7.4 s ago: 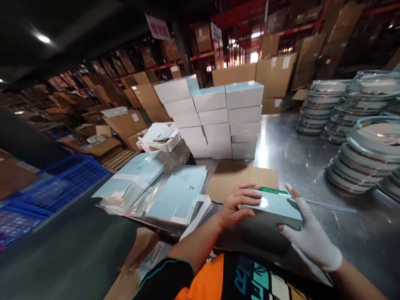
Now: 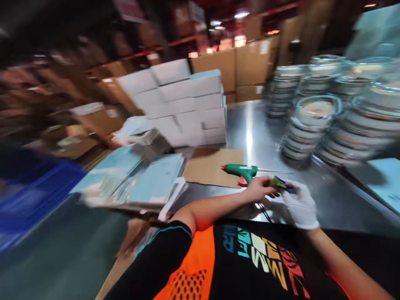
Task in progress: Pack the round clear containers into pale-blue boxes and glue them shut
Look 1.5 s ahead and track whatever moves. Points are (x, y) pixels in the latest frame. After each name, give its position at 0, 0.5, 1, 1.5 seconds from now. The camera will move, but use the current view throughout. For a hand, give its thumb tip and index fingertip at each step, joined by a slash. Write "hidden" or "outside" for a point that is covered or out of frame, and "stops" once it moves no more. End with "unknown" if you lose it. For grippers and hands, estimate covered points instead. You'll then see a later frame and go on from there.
green and blue toy car: hidden (282, 193) (279, 194) (276, 199)

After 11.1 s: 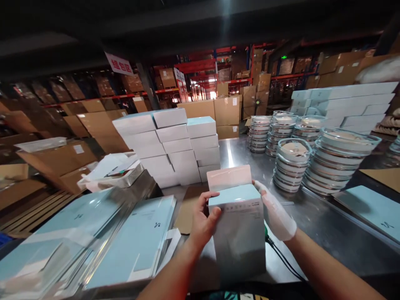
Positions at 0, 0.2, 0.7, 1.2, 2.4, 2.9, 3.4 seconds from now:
pale-blue box: (238, 227) (238, 226) (236, 224) (238, 221) (209, 182) (216, 192) (258, 234)
round clear container: (294, 150) (294, 150) (294, 150) (294, 150) (292, 150) (294, 139) hidden
left hand: (219, 206)/(216, 197) (224, 213)/(222, 202) (226, 225)/(229, 214) (229, 232)/(235, 209) (195, 185)/(182, 162) (207, 215)/(191, 195) unknown
right hand: (259, 189)/(248, 183) (255, 198)/(248, 188) (253, 222)/(246, 213) (249, 220)/(251, 193) (278, 155)/(283, 148) (302, 142)/(300, 145) (260, 205)/(254, 189)

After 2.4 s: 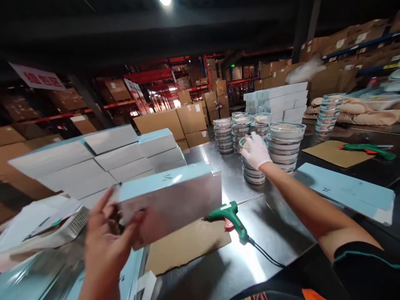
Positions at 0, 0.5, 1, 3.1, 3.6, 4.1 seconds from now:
pale-blue box: (170, 203) (186, 207) (226, 244) (200, 245) (197, 241) (189, 244)
round clear container: (249, 145) (248, 135) hidden hidden hidden hidden
left hand: (151, 212)/(129, 190) (179, 239)/(159, 220) unknown
right hand: (238, 153)/(241, 145) (254, 137)/(253, 139) (224, 212)/(217, 196) unknown

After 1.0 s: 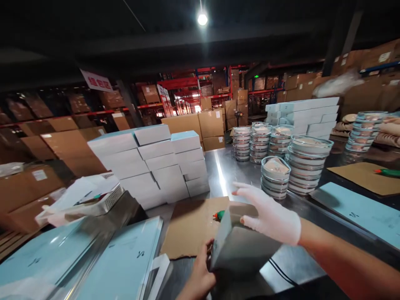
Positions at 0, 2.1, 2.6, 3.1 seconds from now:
pale-blue box: (242, 240) (215, 239) (212, 236) (205, 236)

